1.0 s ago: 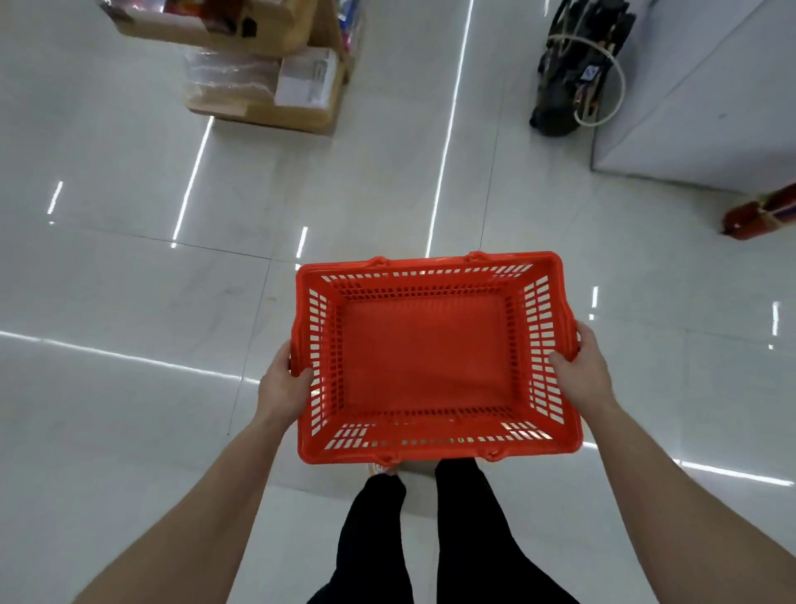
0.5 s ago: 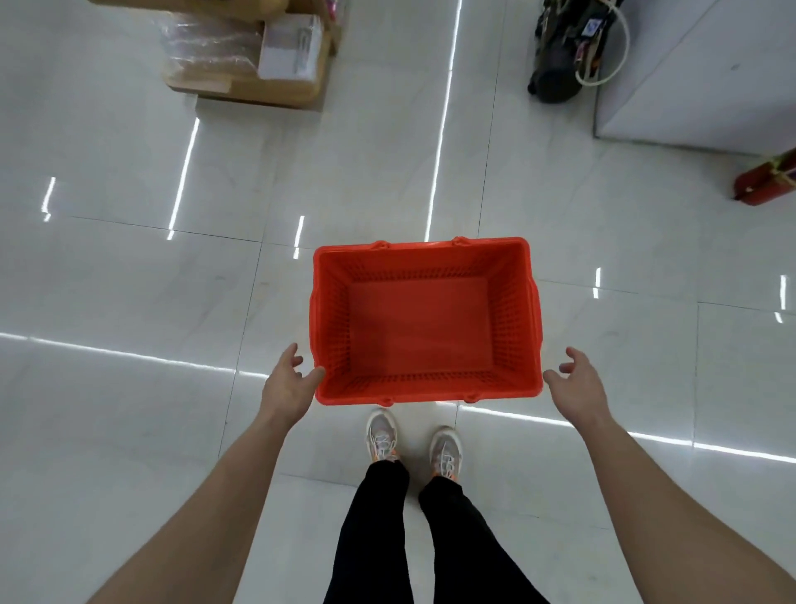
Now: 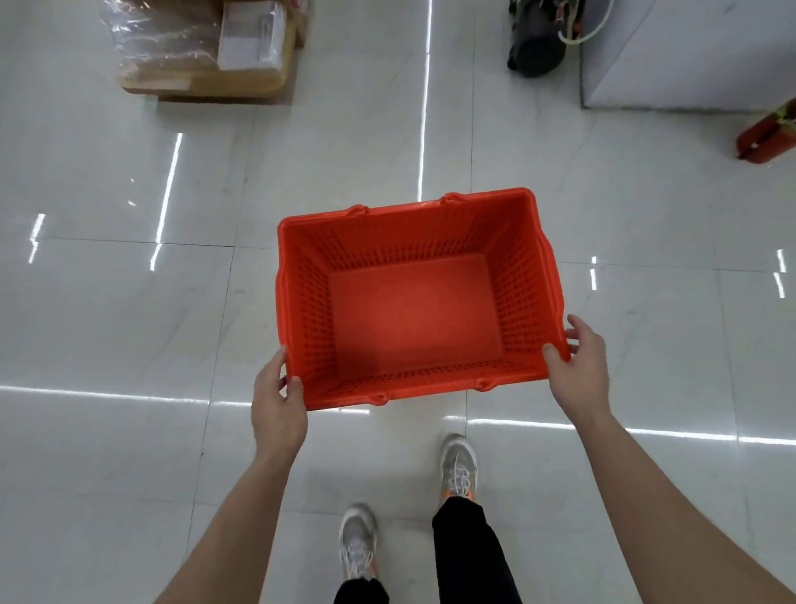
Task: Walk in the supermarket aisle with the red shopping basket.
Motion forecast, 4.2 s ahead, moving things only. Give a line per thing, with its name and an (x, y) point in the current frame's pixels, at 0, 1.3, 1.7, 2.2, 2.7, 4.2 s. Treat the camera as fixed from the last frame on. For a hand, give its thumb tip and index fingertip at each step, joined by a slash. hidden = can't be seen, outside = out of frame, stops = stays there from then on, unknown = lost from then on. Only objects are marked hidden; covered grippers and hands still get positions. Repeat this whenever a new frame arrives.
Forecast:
red plastic shopping basket (nested stack): (419, 303) (588, 177) (658, 119) (748, 51) outside outside
left hand: (291, 375)/(280, 345) (475, 178)/(460, 150) (544, 117)/(532, 91) (644, 48)/(630, 22) (735, 20)/outside outside
right hand: (549, 344)/(571, 316) (689, 239)/(732, 224) (757, 183)/outside outside outside outside

